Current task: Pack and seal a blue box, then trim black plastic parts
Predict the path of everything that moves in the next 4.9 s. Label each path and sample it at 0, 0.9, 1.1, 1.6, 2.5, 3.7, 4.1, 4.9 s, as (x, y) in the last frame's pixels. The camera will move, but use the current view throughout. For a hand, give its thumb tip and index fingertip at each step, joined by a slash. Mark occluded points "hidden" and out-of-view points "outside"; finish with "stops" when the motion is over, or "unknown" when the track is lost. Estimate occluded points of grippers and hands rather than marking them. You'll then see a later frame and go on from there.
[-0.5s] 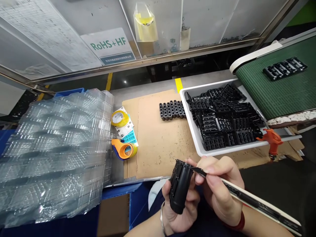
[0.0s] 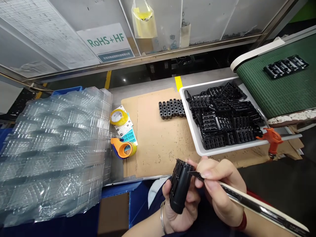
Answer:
cream-handled utility knife: (247, 201) (257, 184) (262, 190) (247, 185) (223, 162) (219, 164) (232, 178) (222, 212)
black slotted plastic part: (181, 186) (179, 183) (170, 178) (184, 173) (176, 169) (182, 174) (168, 168) (169, 172)
left hand: (167, 181)/(187, 174) (172, 185)/(180, 166) (188, 198)/(178, 163) (188, 197)/(166, 145) (159, 156)/(196, 158) (170, 157)/(204, 177) (154, 164)/(180, 157) (154, 183)/(187, 175)
right hand: (206, 177)/(208, 180) (234, 160)/(224, 162) (234, 156)/(217, 158) (202, 157)/(216, 163) (203, 158)/(204, 168) (195, 164)/(204, 177) (208, 172)/(202, 173) (198, 194)/(191, 194)

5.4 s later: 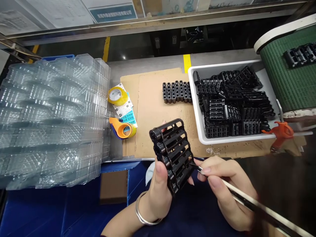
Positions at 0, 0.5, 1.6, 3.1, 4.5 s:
cream-handled utility knife: (244, 199) (241, 204) (244, 208) (255, 198) (251, 199)
left hand: (157, 159)/(197, 178) (158, 158)/(197, 179) (160, 156)/(192, 157) (161, 155)/(191, 153) (160, 158)/(194, 160)

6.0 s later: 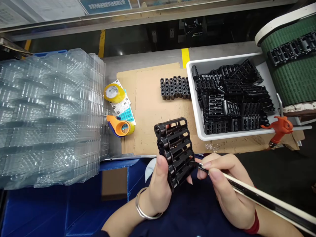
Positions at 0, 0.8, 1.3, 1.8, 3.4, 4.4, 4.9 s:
cream-handled utility knife: (252, 192) (280, 165) (272, 165) (259, 159) (232, 113) (254, 188) outside
black slotted plastic part: (175, 153) (171, 172) (175, 168) (179, 164) (158, 88) stops
black slotted plastic part: hidden hidden hidden hidden (240, 103) (196, 175) (180, 175)
left hand: (159, 154)/(192, 152) (174, 229)/(163, 139) unknown
right hand: (211, 171)/(205, 172) (258, 151)/(250, 159) (243, 152)/(240, 162) (234, 147)/(233, 158) (226, 108)/(232, 105) (206, 157)/(228, 165) (281, 145)/(243, 148)

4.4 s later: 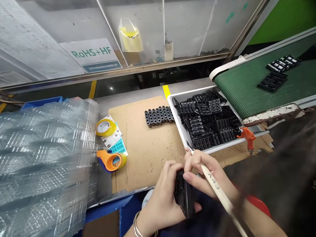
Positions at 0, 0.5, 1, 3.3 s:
cream-handled utility knife: (217, 190) (247, 177) (237, 185) (215, 206)
black slotted plastic part: (184, 193) (167, 194) (178, 198) hidden
left hand: (202, 208)/(189, 170) (181, 204)/(170, 172) (186, 222)/(168, 180) unknown
right hand: (184, 173)/(202, 177) (223, 154)/(204, 161) (207, 181)/(207, 186) (196, 196)/(188, 202)

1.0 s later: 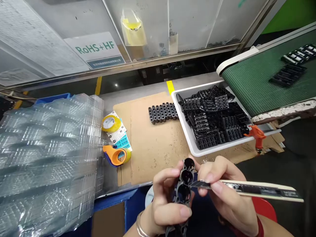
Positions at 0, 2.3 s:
cream-handled utility knife: (247, 189) (221, 208)
right hand: (213, 182)/(212, 187) (201, 196)/(192, 203)

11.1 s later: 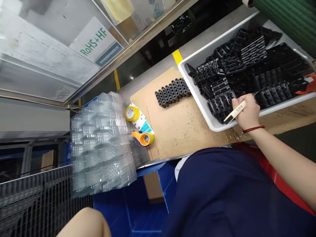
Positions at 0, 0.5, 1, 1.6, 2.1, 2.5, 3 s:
cream-handled utility knife: (239, 109) (239, 110) (241, 112) (232, 171) (229, 166) (256, 139) (231, 152)
black slotted plastic part: (223, 105) (223, 105) (227, 105) (193, 152) (201, 167) (178, 154) (191, 174)
right hand: (232, 101)/(239, 104) (233, 101)/(240, 103) (236, 99)/(243, 106) (199, 147)/(203, 149) (187, 150)/(209, 149) (233, 117)/(208, 131) (199, 151)/(198, 154)

